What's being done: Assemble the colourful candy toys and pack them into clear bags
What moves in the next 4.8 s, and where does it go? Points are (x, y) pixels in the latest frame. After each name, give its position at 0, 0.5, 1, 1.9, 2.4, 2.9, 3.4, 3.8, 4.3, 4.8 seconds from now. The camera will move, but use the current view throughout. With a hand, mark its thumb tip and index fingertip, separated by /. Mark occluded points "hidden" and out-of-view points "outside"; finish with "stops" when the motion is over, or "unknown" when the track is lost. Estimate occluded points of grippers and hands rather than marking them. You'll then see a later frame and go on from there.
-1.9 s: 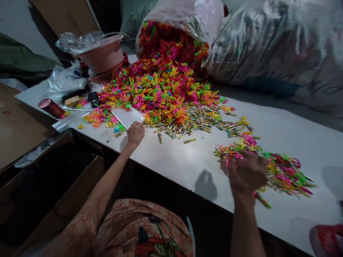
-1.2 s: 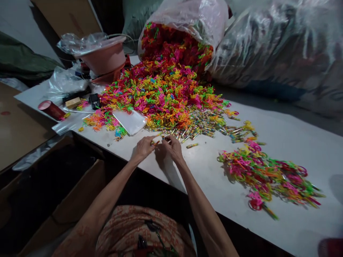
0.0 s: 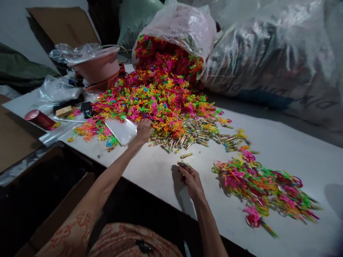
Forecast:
orange toy bicycle with yellow wheels: hidden (170, 166) (165, 171) (170, 173) (173, 177) (244, 177) hidden hidden hidden hidden
orange toy bicycle with pink and red wheels: hidden hidden hidden hidden hidden hidden hidden (181, 162) (180, 156) (183, 171)
striped candy tube: (183, 166) (181, 167) (185, 166) (183, 175) (184, 178) hidden hidden hidden hidden hidden
striped candy tube: hidden hidden hidden hidden hidden hidden (200, 175) (191, 171) (197, 174) (191, 172)
left hand: (151, 128)/(153, 127) (164, 165)/(163, 156) (170, 171)/(164, 170) (173, 173)/(167, 170) (176, 176)/(169, 174) (177, 143)/(179, 143) (170, 137)/(175, 137) (160, 150)/(164, 147) (178, 163)/(181, 164) (185, 173)/(182, 169)
right hand: (178, 165)/(180, 170) (174, 164)/(176, 165) (179, 167)/(181, 166) (181, 175)/(184, 176) (181, 177)/(185, 179) (234, 175)/(235, 181) (193, 173)/(193, 179) (188, 169)/(187, 171) (196, 172)/(194, 173) (188, 170)/(187, 170)

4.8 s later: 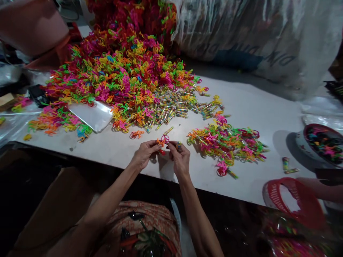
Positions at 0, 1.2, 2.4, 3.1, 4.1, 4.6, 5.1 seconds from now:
orange toy bicycle with red wheels: (136, 134) (136, 134) (138, 133) (108, 135) (90, 136) stops
pink toy bicycle with yellow and red wheels: hidden hidden hidden hidden (146, 145) (149, 152) (156, 153)
striped candy tube: hidden hidden (152, 135) (154, 146) (152, 146) (155, 151) (162, 154)
left hand: (165, 146)/(163, 143) (161, 150)/(157, 150) (138, 137)/(139, 133) (108, 137)/(111, 132) (148, 146)/(145, 146) (151, 153)/(148, 153) (158, 155)/(155, 155)
right hand: (168, 142)/(168, 143) (166, 150)/(166, 149) (152, 133)/(152, 135) (154, 141)/(156, 145) (153, 144)/(154, 146) (154, 148)/(156, 151) (160, 150)/(162, 154)

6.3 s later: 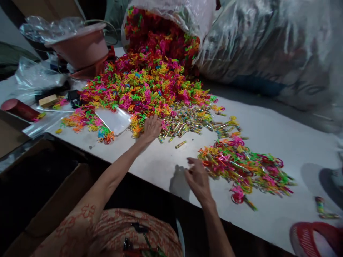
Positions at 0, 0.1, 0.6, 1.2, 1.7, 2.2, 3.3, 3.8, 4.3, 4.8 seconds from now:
pink toy bicycle with yellow-green wheels: hidden hidden (166, 161) (173, 165) (173, 165) hidden hidden hidden hidden hidden
orange toy bicycle with yellow wheels: hidden hidden hidden hidden hidden hidden (167, 160) (166, 164) (177, 163) (174, 166)
striped candy tube: (181, 144) (181, 144) (181, 144) (181, 144) (181, 144) (181, 146) (174, 163) (174, 166) (185, 165) (182, 168)
striped candy tube: hidden (176, 162) (181, 170) (181, 170) (180, 168) hidden hidden hidden hidden hidden
left hand: (158, 127)/(161, 122) (158, 127)/(160, 124) (170, 162)/(165, 156) (177, 167)/(173, 168) (178, 167)/(173, 170) (157, 135)/(163, 134) (169, 162)/(164, 158) (171, 167)/(164, 163) (181, 165)/(176, 162) (177, 169)/(172, 166)
right hand: (189, 166)/(187, 160) (180, 167)/(174, 160) (180, 162)/(182, 161) (184, 165)/(185, 166) (182, 166)/(183, 167) (189, 149)/(184, 146) (173, 163)/(172, 162) (174, 165)/(172, 167) (185, 163)/(184, 166) (180, 165)/(179, 168)

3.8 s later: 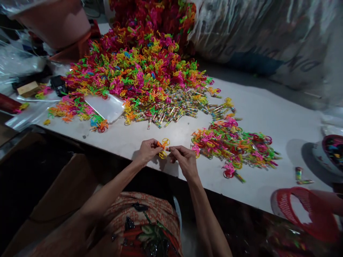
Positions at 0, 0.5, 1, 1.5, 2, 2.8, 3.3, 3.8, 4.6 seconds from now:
orange toy bicycle with yellow wheels: (163, 148) (172, 144) (169, 147) (178, 144) (198, 156) stops
green toy bicycle with red wheels: hidden hidden hidden hidden hidden (153, 139) (158, 146) (161, 156) (168, 167)
striped candy tube: (170, 149) (182, 147) (178, 151) (189, 148) (208, 170) stops
striped candy tube: hidden hidden hidden hidden (156, 120) (157, 143) (166, 146) (168, 154) (177, 167)
left hand: (167, 149)/(161, 147) (177, 146)/(172, 145) (173, 150)/(168, 149) (170, 142)/(168, 139) (151, 113)/(153, 110) (158, 142)/(157, 134) (161, 151)/(163, 141) (168, 158)/(168, 152) (172, 171)/(173, 164)
right hand: (171, 147)/(169, 150) (181, 145)/(180, 147) (176, 147)/(175, 150) (192, 144)/(189, 146) (156, 123)/(154, 122) (156, 143)/(155, 142) (170, 143)/(168, 146) (171, 149)/(172, 156) (178, 162)/(179, 169)

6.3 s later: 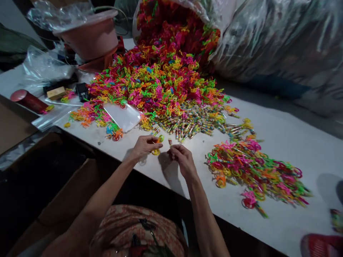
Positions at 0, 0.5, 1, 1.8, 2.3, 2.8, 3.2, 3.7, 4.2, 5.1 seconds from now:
orange toy bicycle with yellow and lime wheels: (158, 145) (168, 162) (174, 167) (183, 174) (189, 170) hidden hidden hidden hidden hidden
yellow toy bicycle with magenta wheel: hidden hidden hidden hidden hidden hidden (149, 129) (145, 143) (157, 150) (166, 163)
striped candy tube: (170, 143) (180, 161) (181, 171) (190, 177) (198, 173) hidden hidden hidden hidden hidden
striped candy tube: hidden hidden hidden hidden hidden (157, 131) (162, 134) (154, 137) (163, 160) (173, 164)
left hand: (163, 145)/(161, 141) (170, 162)/(170, 153) (174, 168)/(168, 159) (184, 177)/(179, 165) (183, 167)/(182, 159) (145, 130)/(152, 125) (149, 132)/(145, 132) (141, 142)/(138, 140) (158, 150)/(150, 150) (169, 166)/(165, 164)
right hand: (170, 146)/(169, 149) (184, 160)/(180, 162) (184, 167)/(182, 170) (192, 173)/(188, 177) (204, 171)/(201, 176) (157, 134)/(157, 132) (162, 135)/(162, 133) (156, 135)/(156, 131) (162, 158)/(163, 155) (173, 161)/(174, 160)

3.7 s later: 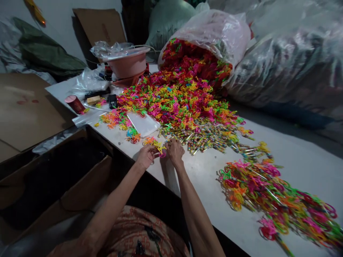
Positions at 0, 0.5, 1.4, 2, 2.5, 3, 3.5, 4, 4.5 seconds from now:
yellow toy bicycle with magenta wheel: (160, 148) (171, 156) (179, 169) (187, 177) hidden hidden hidden hidden hidden
pink and orange toy bicycle: (149, 141) (149, 141) (149, 141) (149, 141) (155, 145) (165, 155) (179, 169) (183, 174) (186, 178)
striped candy tube: (167, 146) (175, 167) (185, 172) (194, 180) hidden hidden hidden hidden hidden
striped candy tube: hidden hidden hidden hidden (200, 151) (200, 162) (191, 174) (193, 178) (193, 181)
left hand: (157, 147)/(154, 145) (171, 157)/(163, 155) (182, 171)/(177, 171) (188, 177)/(184, 177) (154, 146)/(155, 145) unknown
right hand: (169, 144)/(170, 140) (175, 164)/(175, 162) (186, 168)/(186, 169) (199, 175)/(197, 177) (199, 150)/(199, 148) (199, 164)/(199, 160) (193, 175)/(190, 171) (195, 176)/(192, 178) (195, 177)/(192, 183)

